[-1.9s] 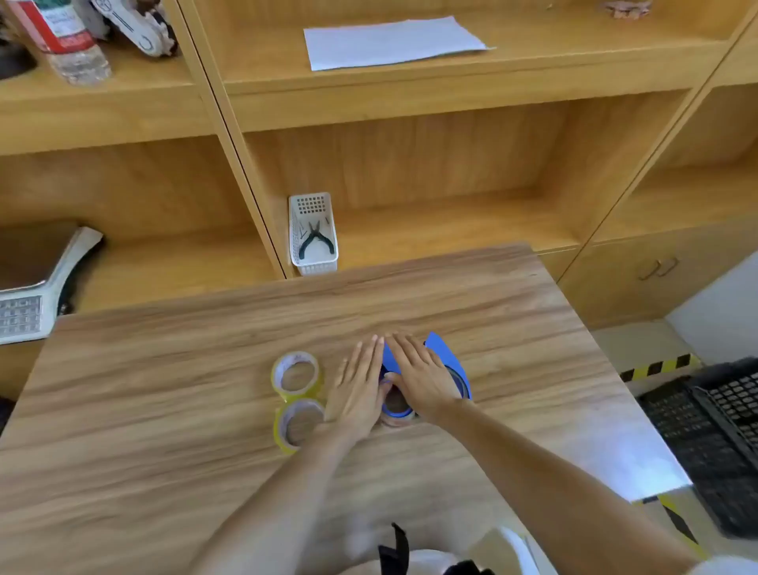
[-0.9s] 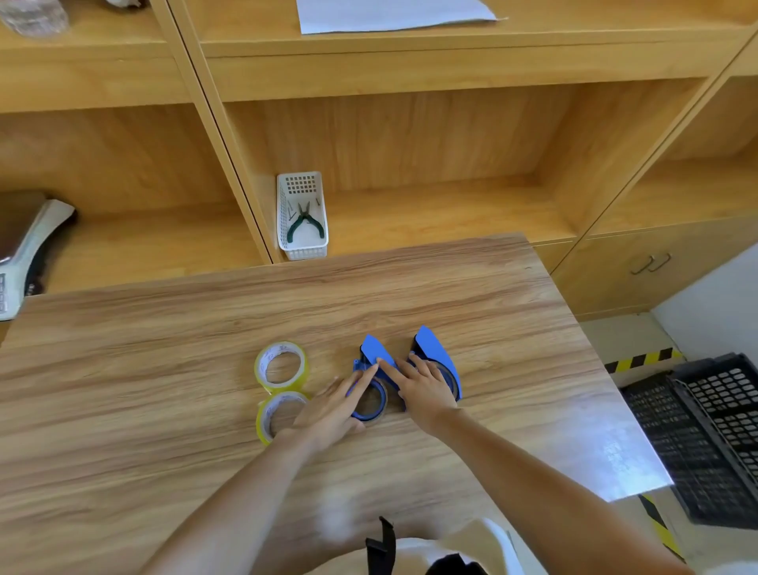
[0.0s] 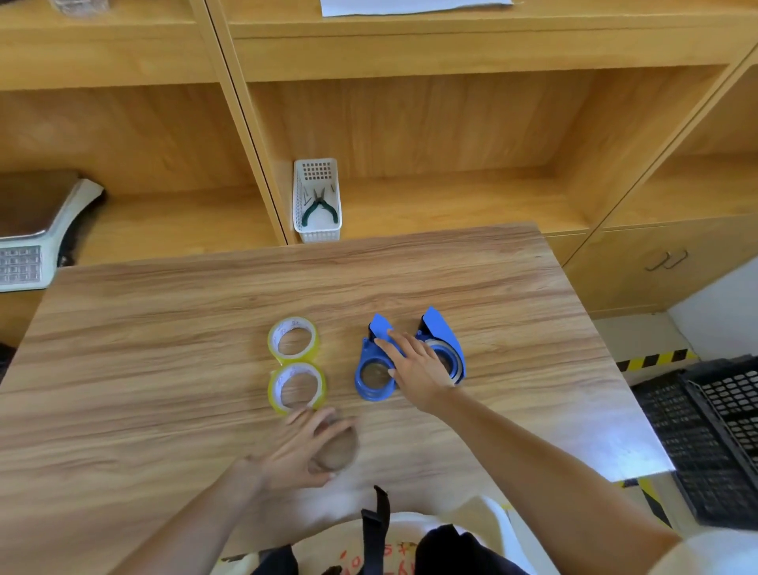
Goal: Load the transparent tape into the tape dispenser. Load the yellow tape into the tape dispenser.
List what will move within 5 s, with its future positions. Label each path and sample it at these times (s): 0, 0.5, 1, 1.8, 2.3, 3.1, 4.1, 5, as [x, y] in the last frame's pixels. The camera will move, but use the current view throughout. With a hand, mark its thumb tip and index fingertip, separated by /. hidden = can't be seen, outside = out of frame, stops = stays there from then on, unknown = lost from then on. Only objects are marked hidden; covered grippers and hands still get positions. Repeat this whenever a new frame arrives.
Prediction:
transparent tape roll: [441, 362] [432, 369] [438, 365] [441, 362] [450, 357] [390, 365] [326, 449] [323, 446]
left hand: [334, 478]/[355, 418] [353, 389]/[369, 356] [432, 376]/[428, 327] [439, 387]/[443, 322] [449, 379]/[453, 318] [385, 397]/[392, 335] [322, 487]/[302, 453] [290, 417]/[305, 400]
right hand: [393, 364]/[381, 333] [429, 360]/[409, 318] [457, 358]/[449, 318] [480, 361]/[472, 309] [482, 363]/[460, 319] [435, 359]/[427, 324] [364, 427]/[356, 412] [377, 375]/[364, 379]

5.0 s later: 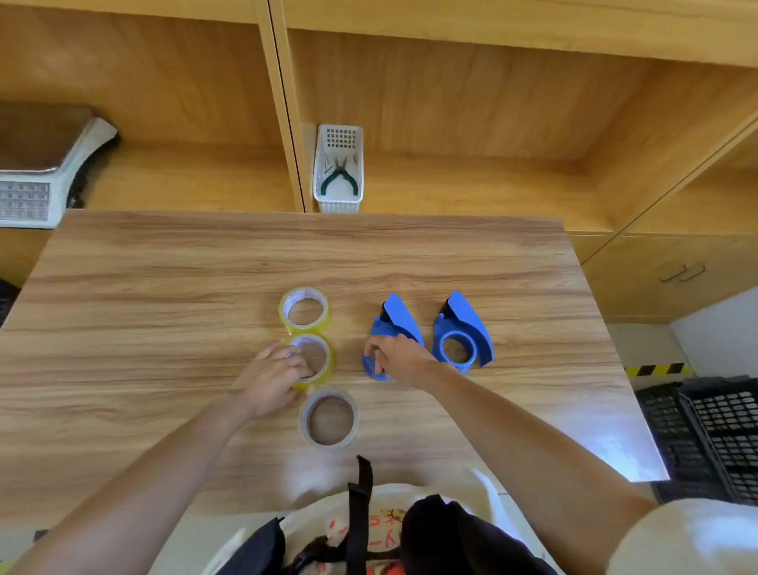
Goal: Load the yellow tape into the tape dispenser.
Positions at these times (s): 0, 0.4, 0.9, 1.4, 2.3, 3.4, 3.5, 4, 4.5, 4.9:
yellow tape roll: [308, 359] [320, 348] [375, 338] [383, 343] [390, 350] stops
yellow tape roll: [304, 311] [304, 311] [304, 311] [304, 311] [304, 311] [306, 304] [311, 299] [386, 287] [447, 316] [446, 319]
left hand: [296, 388]/[311, 373] [322, 377]/[318, 371] [384, 371]/[375, 359] [395, 368]/[391, 357] [387, 358]/[385, 334] [311, 308]/[312, 312] [311, 295]/[309, 299] [387, 267]/[389, 278] [434, 329]/[448, 308] [419, 326]/[457, 305]
right hand: [387, 356]/[373, 358] [410, 327]/[396, 321] [400, 311]/[398, 319] [413, 329]/[403, 313] [420, 323]/[408, 305] [403, 314]/[391, 306] [402, 313]/[390, 304] [417, 298]/[406, 255] [470, 321]/[459, 297] [472, 328]/[462, 301]

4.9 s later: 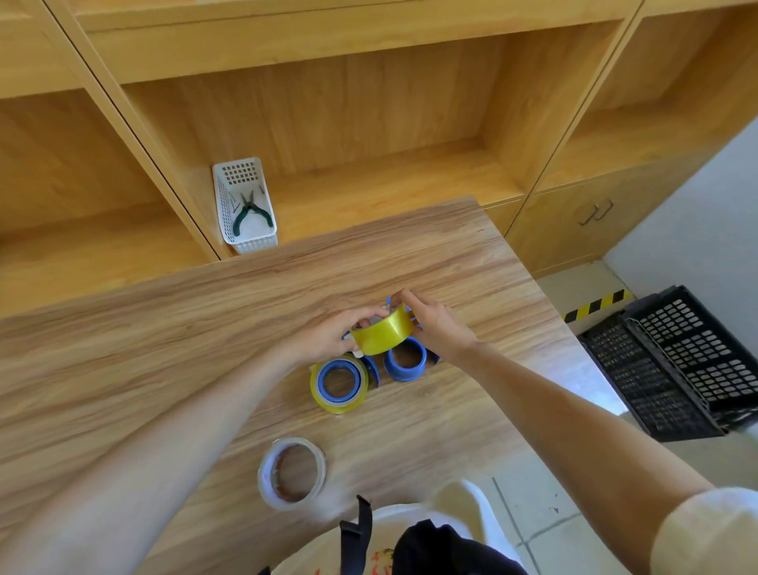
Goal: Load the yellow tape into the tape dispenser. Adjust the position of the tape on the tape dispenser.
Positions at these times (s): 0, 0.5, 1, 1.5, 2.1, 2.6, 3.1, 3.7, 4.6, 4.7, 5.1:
blue tape dispenser: [349, 371] [349, 371] [349, 371] [349, 371] [349, 371] [349, 371] [349, 364] [345, 359] [333, 353] [329, 343] [314, 320]
blue tape dispenser: [410, 346] [410, 341] [409, 327] [406, 328] [404, 332] [403, 334] [393, 336] [404, 338] stops
yellow tape roll: [339, 383] [339, 383] [339, 383] [339, 383] [339, 383] [339, 383] [339, 387] [338, 384] [325, 379] [318, 370] [300, 349]
yellow tape roll: [383, 331] [400, 335] [406, 338] [404, 343] [404, 351] [403, 354] [398, 359] [403, 354] stops
left hand: [358, 347]/[388, 314] [366, 343]/[400, 348] [376, 356]/[396, 360] [388, 357]/[393, 357] [390, 367]/[390, 344] [385, 378]/[385, 348] [356, 369]/[362, 327] [330, 403]/[316, 333] [322, 388]/[290, 360] [316, 376]/[310, 371] [309, 349]/[308, 335]
right hand: [412, 331]/[394, 309] [435, 349]/[419, 301] [433, 344]/[417, 309] [433, 338]/[416, 304] [431, 339]/[419, 311] [431, 348]/[420, 314] [392, 339]/[384, 307] [368, 355]/[355, 330] [353, 367]/[344, 314] [342, 359]/[343, 306] [324, 332]/[334, 286]

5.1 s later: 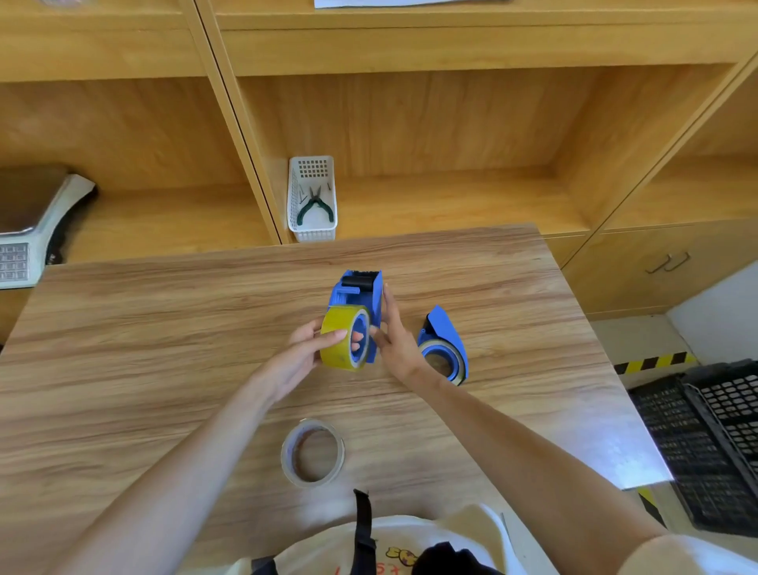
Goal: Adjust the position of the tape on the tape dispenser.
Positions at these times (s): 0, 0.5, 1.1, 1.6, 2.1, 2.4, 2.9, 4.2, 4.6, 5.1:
blue tape dispenser: [359, 314] [344, 324] [353, 328] [364, 326] [380, 337] [381, 333] [396, 340] [371, 321] [365, 324] [369, 348]
yellow tape roll: [345, 337] [340, 349] [351, 354] [367, 351] [386, 354] [381, 350] [395, 352] [356, 336] [353, 339] [367, 365]
left hand: [352, 339]/[352, 326] [351, 333]/[350, 332] [363, 341]/[360, 346] [369, 332]/[366, 348] [395, 369]/[380, 346] [385, 332]/[372, 337] [400, 367]/[390, 350] [363, 329]/[356, 333] [348, 320]/[353, 325] [344, 363]/[343, 364]
right hand: [367, 327]/[384, 285] [355, 322]/[353, 309] [363, 325]/[369, 329] [379, 320]/[382, 327] [406, 298]/[404, 308] [407, 290]/[404, 300] [420, 280]/[418, 285] [393, 307]/[386, 306] [370, 293]/[367, 305] [363, 342]/[372, 312]

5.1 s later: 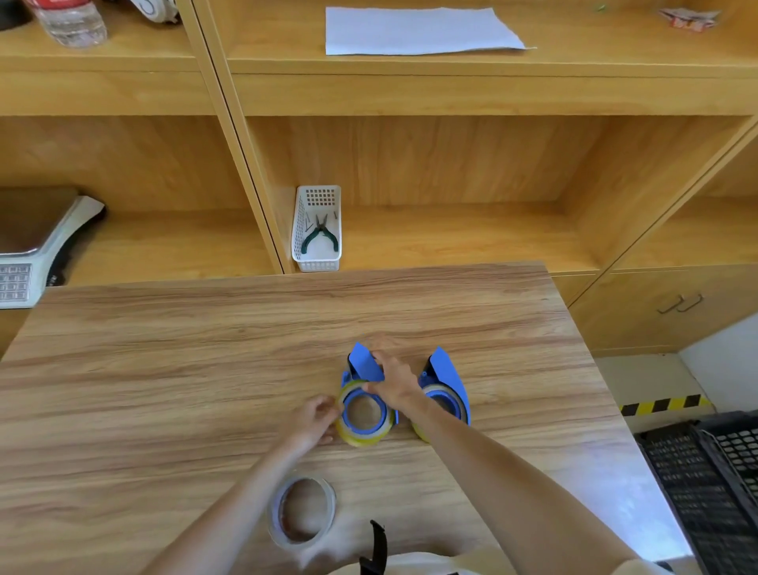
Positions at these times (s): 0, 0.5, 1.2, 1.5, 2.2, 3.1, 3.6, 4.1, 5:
blue tape dispenser: [367, 392] [354, 396] [359, 416] [362, 432] [367, 477] stops
blue tape dispenser: [444, 391] [444, 391] [440, 400] [419, 385] [382, 371] [363, 386] [364, 389] [386, 398] [390, 395]
yellow tape roll: [364, 415] [349, 424] [351, 427] [353, 432] [353, 446] stops
yellow tape roll: [438, 413] [438, 413] [437, 418] [410, 398] [368, 376] [351, 397] [354, 400] [380, 401] [384, 393]
left hand: [340, 408]/[338, 409] [333, 416]/[334, 401] [342, 403]/[350, 375] [367, 399]/[369, 375] [368, 365]/[374, 356] [361, 356]/[355, 384] [360, 359]/[355, 384] [389, 400]/[380, 377] [393, 403]/[392, 373]
right hand: [360, 385]/[372, 352] [354, 397]/[365, 362] [457, 406]/[440, 350] [430, 388]/[433, 329] [394, 366]/[398, 319] [372, 347]/[381, 355] [374, 359]/[377, 364] [406, 346]/[401, 354] [414, 324]/[410, 333]

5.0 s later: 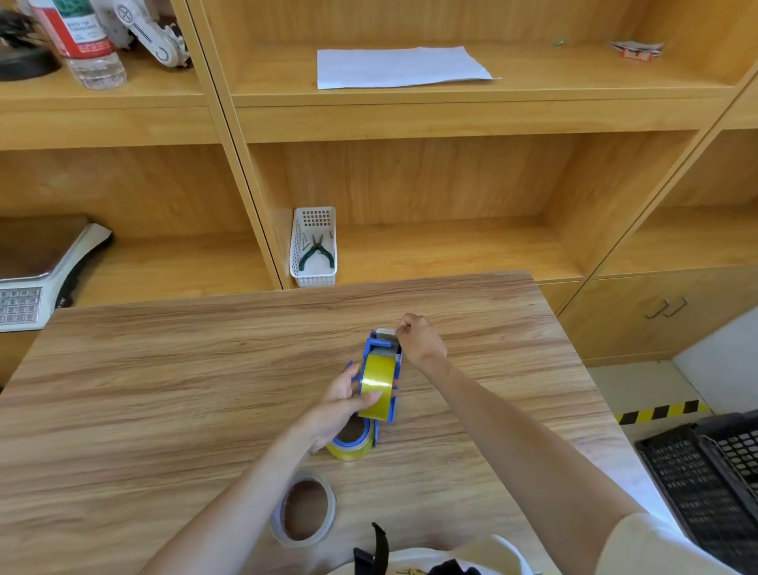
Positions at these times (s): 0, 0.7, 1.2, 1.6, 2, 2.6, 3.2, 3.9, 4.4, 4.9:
blue tape dispenser: [354, 424] [354, 424] [354, 424] [354, 424] [354, 424] [354, 424] [354, 424] [357, 383] [355, 382] [359, 400]
blue tape dispenser: [380, 376] [391, 382] [381, 384] [376, 382] [374, 377] [384, 370] [405, 356] [414, 398] [412, 406] [410, 406]
yellow tape roll: [349, 435] [349, 435] [349, 435] [349, 435] [349, 435] [349, 435] [349, 435] [346, 417] [345, 417] [354, 425]
yellow tape roll: [378, 385] [382, 397] [372, 401] [366, 399] [361, 396] [367, 387] [394, 370] [411, 421] [408, 427] [406, 426]
left hand: [387, 397]/[386, 371] [387, 402]/[387, 385] [379, 369]/[381, 377] [370, 372]/[376, 388] [363, 362]/[363, 386] [366, 356]/[370, 368] [381, 336]/[396, 346] [394, 423]/[393, 382] [396, 426]/[393, 388] [374, 422]/[385, 387]
right hand: [406, 327]/[402, 336] [421, 320]/[416, 329] [419, 328]/[418, 335] [410, 340]/[412, 345] [400, 350]/[399, 356] [403, 346]/[395, 345] [403, 340]/[414, 340] [405, 384]/[414, 373] [405, 389]/[417, 379] [410, 386]/[429, 370]

